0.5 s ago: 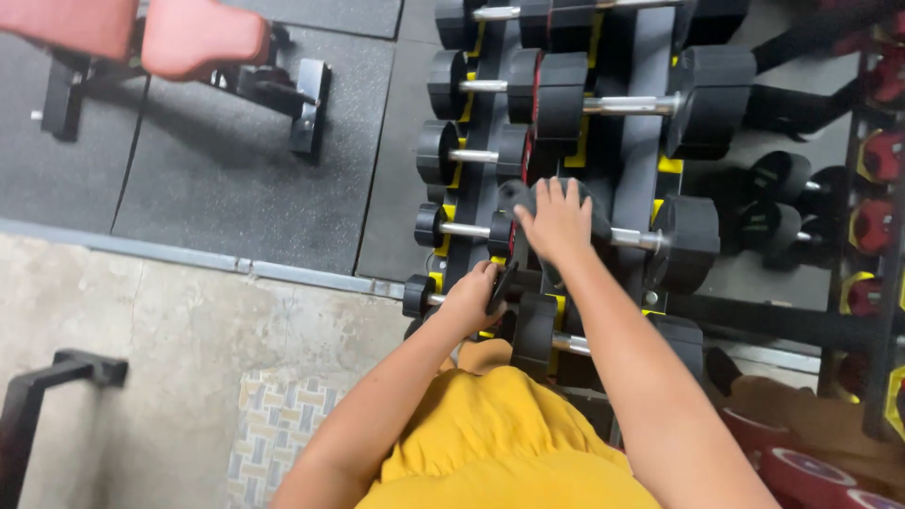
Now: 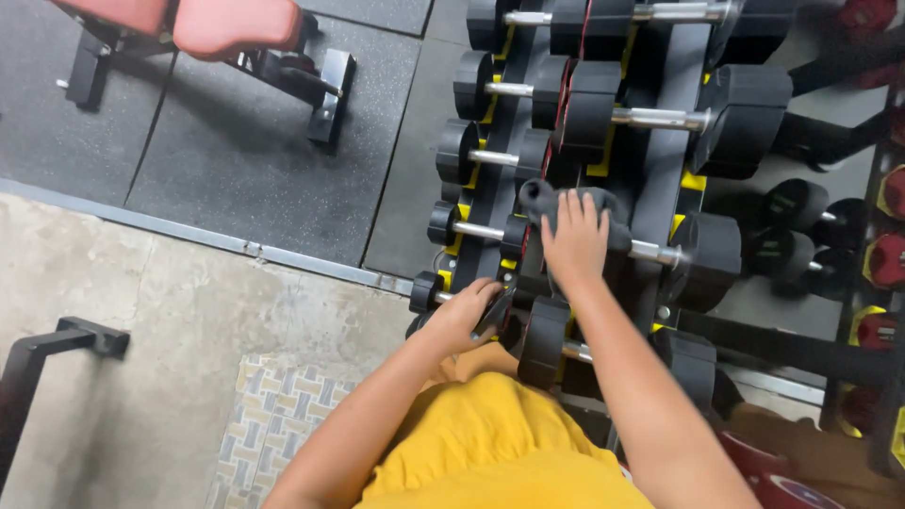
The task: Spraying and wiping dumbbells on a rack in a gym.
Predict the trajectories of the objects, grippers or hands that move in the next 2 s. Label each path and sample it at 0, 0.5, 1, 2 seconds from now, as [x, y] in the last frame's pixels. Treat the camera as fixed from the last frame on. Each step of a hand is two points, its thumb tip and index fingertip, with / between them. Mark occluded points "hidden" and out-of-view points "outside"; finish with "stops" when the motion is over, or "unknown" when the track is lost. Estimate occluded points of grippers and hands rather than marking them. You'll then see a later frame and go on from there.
dark grey cloth: [571, 215] [561, 238] [545, 255] [536, 236]
black smartphone: [493, 310] [508, 306] [463, 328] [478, 313]
left hand: [495, 333]/[501, 285] [509, 328]/[521, 280] [467, 345]/[474, 297] [480, 337]/[488, 287]
right hand: [545, 220]/[564, 195] [542, 253]/[562, 220] [534, 192]/[544, 198] [518, 254]/[535, 213]

